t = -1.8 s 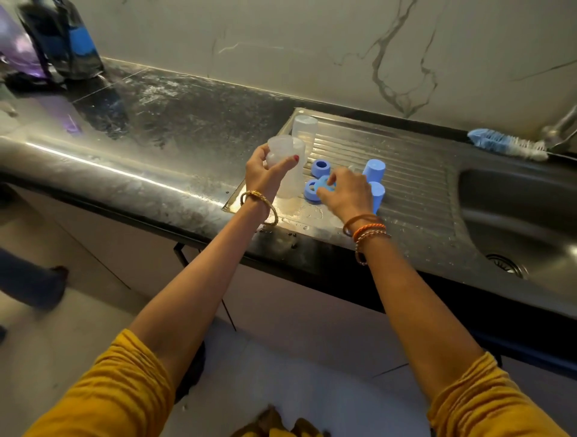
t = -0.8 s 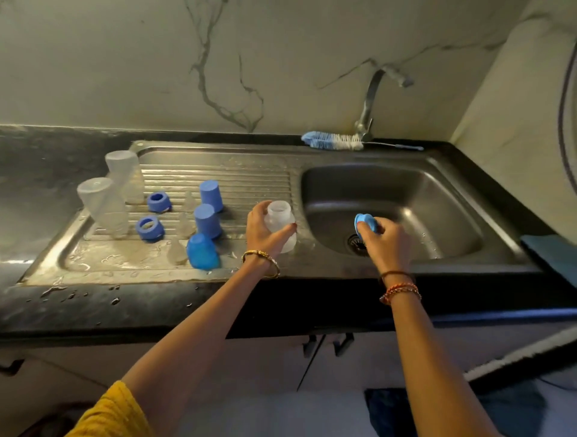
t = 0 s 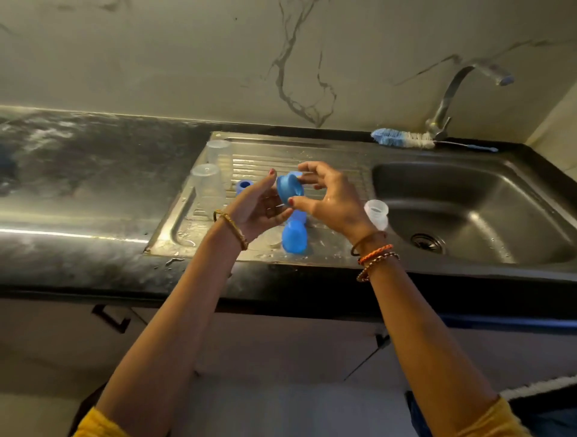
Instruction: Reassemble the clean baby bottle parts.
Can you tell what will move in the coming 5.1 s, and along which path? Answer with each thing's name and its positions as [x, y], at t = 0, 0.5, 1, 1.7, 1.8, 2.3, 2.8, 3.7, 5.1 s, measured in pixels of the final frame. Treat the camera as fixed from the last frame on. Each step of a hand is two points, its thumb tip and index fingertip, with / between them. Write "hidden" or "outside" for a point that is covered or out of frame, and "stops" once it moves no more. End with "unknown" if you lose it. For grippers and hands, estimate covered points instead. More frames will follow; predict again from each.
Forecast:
light blue screw ring: [289, 188] [236, 203] [240, 194] [422, 177] [443, 184] [467, 210] [469, 210] [479, 207] [468, 207]
clear silicone nipple: [271, 235] [271, 235] [263, 223] [444, 226] [464, 216] [496, 222] [481, 211] [474, 212] [464, 215]
left hand: [277, 173]/[290, 185] [231, 187]/[237, 197] [235, 178]/[235, 185] [420, 162]/[415, 169] [442, 170]/[436, 176] [473, 194]/[464, 204] [474, 196]/[471, 203] [474, 198]/[486, 205] [465, 202]/[463, 198]
right hand: [287, 198]/[296, 166] [264, 223]/[266, 209] [261, 204]/[263, 201] [455, 220]/[456, 220] [480, 207]/[474, 206] [511, 206]/[498, 206] [484, 207]/[489, 201] [472, 204]/[476, 200] [473, 206]/[472, 203]

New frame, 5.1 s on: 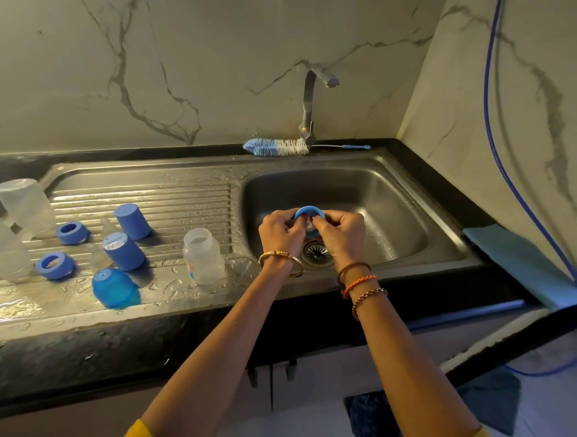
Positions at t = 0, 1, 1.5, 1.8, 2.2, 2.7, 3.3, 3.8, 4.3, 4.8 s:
light blue screw ring: [308, 217] [309, 223] [306, 227] [308, 223] [317, 226] [313, 229] [319, 232] [339, 239] [253, 208] [197, 236]
clear silicone nipple: [309, 224] [309, 228] [307, 232] [308, 227] [317, 230] [313, 229] [320, 232] [343, 225] [264, 196] [202, 219]
left hand: [302, 213]/[303, 208] [301, 219]/[302, 211] [299, 226]/[301, 217] [304, 216]/[303, 209] [311, 223]/[312, 213] [313, 225]/[310, 213] [325, 225]/[325, 217] [304, 220]/[297, 200] [224, 217]/[191, 200] [224, 261]/[196, 233]
right hand: [311, 215]/[314, 211] [307, 227]/[308, 219] [309, 223]/[310, 222] [305, 233]/[307, 220] [313, 230]/[318, 220] [325, 216]/[314, 223] [319, 214]/[317, 224] [337, 219]/[334, 218] [263, 192]/[263, 188] [194, 214]/[196, 211]

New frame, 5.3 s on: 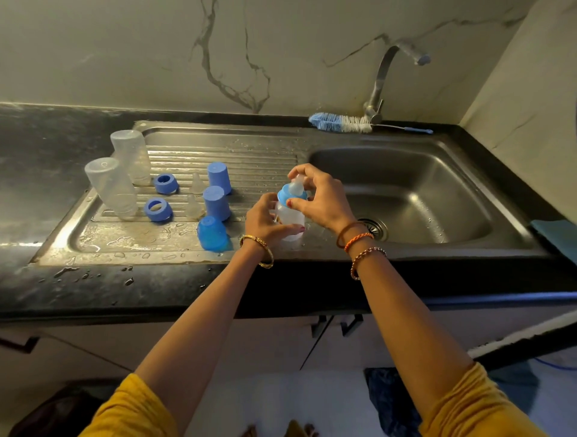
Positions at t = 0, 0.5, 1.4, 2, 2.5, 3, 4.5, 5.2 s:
light blue screw ring: [291, 196] [291, 196] [291, 199] [291, 199] [291, 198] [291, 198] [287, 200] [311, 200]
clear silicone nipple: [297, 185] [294, 184] [294, 186] [293, 186] [293, 186] [293, 186] [290, 189] [321, 193]
left hand: [302, 224]/[282, 197] [304, 225]/[283, 196] [303, 225]/[284, 199] [303, 224]/[281, 201] [302, 225]/[280, 204] [302, 227]/[284, 206] [299, 232]/[284, 219] [309, 236]/[300, 208]
right hand: [284, 200]/[289, 177] [274, 203]/[290, 178] [283, 199]/[294, 183] [281, 204]/[294, 182] [285, 203]/[292, 178] [283, 205]/[286, 177] [269, 202]/[287, 188] [293, 215]/[305, 193]

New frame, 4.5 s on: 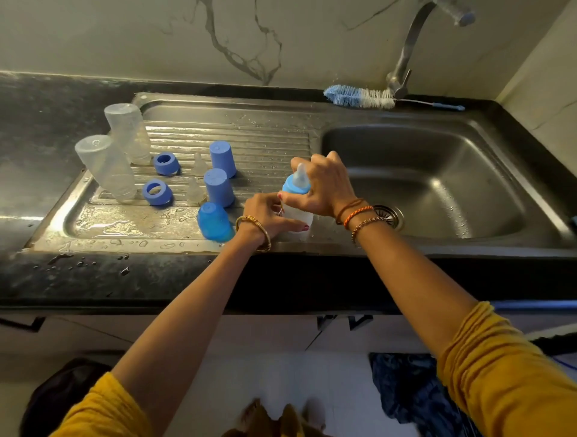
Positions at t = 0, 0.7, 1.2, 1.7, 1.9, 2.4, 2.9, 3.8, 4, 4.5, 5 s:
small clear printed baby bottle: [297, 217] [306, 208] [325, 205] [327, 194] [315, 187] [177, 194] [172, 204] [311, 182] [331, 178] [330, 151] [328, 149]
light blue screw ring: [296, 187] [322, 188] [345, 184] [347, 185] [318, 160] [160, 167] [160, 181] [311, 160] [335, 156] [352, 148] [348, 150]
clear silicone nipple: [299, 175] [334, 181] [361, 174] [369, 175] [320, 137] [145, 146] [148, 161] [313, 139] [341, 137] [367, 147] hidden
translucent blue dome cap: [215, 222] [215, 222] [215, 222] [215, 222] [215, 222] [215, 222] [214, 222] [389, 146] [409, 188] [399, 143] [371, 151]
left hand: [307, 222]/[292, 207] [318, 228]/[310, 196] [336, 225]/[318, 193] [334, 212]/[321, 178] [340, 206]/[322, 176] [214, 190]/[180, 173] [196, 207]/[169, 188] [338, 190]/[311, 168] [358, 187]/[329, 163] [331, 166]/[329, 129] [332, 165]/[337, 127]
right hand: [274, 191]/[296, 173] [300, 207]/[315, 181] [329, 180]/[348, 191] [339, 161]/[344, 190] [369, 142]/[348, 191] [240, 220]/[239, 201] [203, 224]/[222, 209] [394, 139]/[397, 132] [400, 176]/[404, 176] [403, 147]/[405, 120] [354, 168]/[369, 127]

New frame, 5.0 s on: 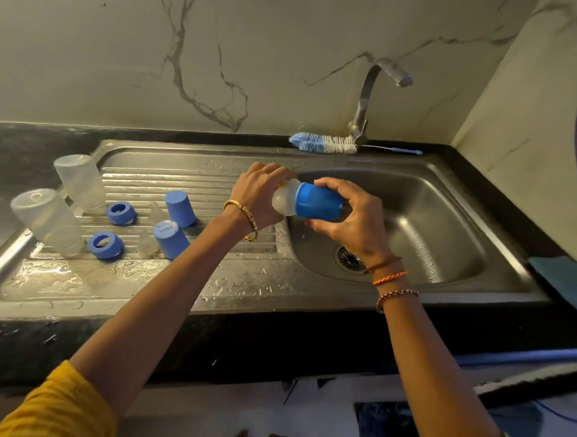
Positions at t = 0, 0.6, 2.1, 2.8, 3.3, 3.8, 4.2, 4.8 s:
small clear printed baby bottle: [283, 198] [288, 204] [322, 196] [295, 184] [265, 148] [260, 153] stops
translucent blue dome cap: [320, 203] [323, 207] [351, 195] [299, 149] [268, 121] [260, 130] [259, 128] [257, 125]
left hand: [287, 214]/[291, 177] [292, 217]/[295, 183] [334, 207]/[331, 181] [306, 178]/[290, 166] [267, 132]/[268, 128] [249, 134]/[255, 139] [246, 135]/[251, 133] [239, 151]/[245, 152]
right hand: [305, 220]/[316, 179] [304, 221]/[318, 184] [333, 196]/[352, 189] [306, 186]/[299, 164] [272, 148]/[275, 137] [265, 150]/[270, 143] [268, 151]/[275, 146] [275, 179]/[272, 165]

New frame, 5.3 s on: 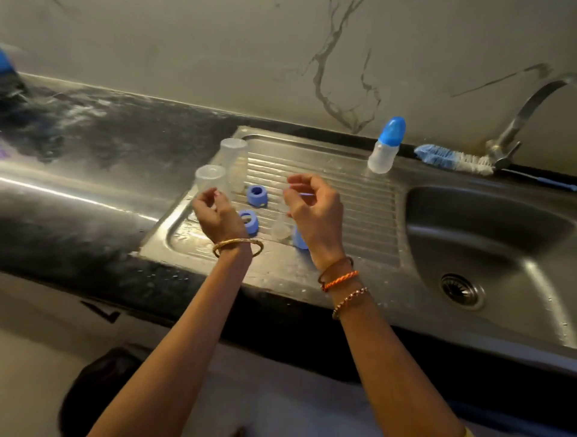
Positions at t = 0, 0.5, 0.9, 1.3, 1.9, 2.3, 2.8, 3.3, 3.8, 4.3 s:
tall clear baby bottle: [212, 182] [211, 187] [238, 179] [436, 194] [491, 250] [405, 209] [208, 181] [205, 192] [315, 195] [374, 246]
periwinkle blue screw ring: [247, 222] [247, 222] [247, 222] [247, 222] [247, 222] [247, 222] [247, 222] [240, 232] [384, 216] [473, 261]
left hand: [216, 195]/[215, 189] [183, 184]/[208, 190] [197, 176]/[220, 181] [357, 175]/[364, 181] [427, 220]/[424, 239] [414, 192]/[410, 191] [223, 171]/[212, 166] [216, 176]/[205, 172] [333, 186]/[321, 174] [397, 249]/[382, 224]
right hand: [287, 189]/[287, 180] [192, 182]/[213, 158] [219, 172]/[246, 149] [433, 178]/[463, 173] [487, 247]/[526, 254] [415, 226]/[416, 225] [260, 205]/[256, 189] [238, 231]/[242, 222] [377, 223]/[381, 202] [459, 257]/[472, 253]

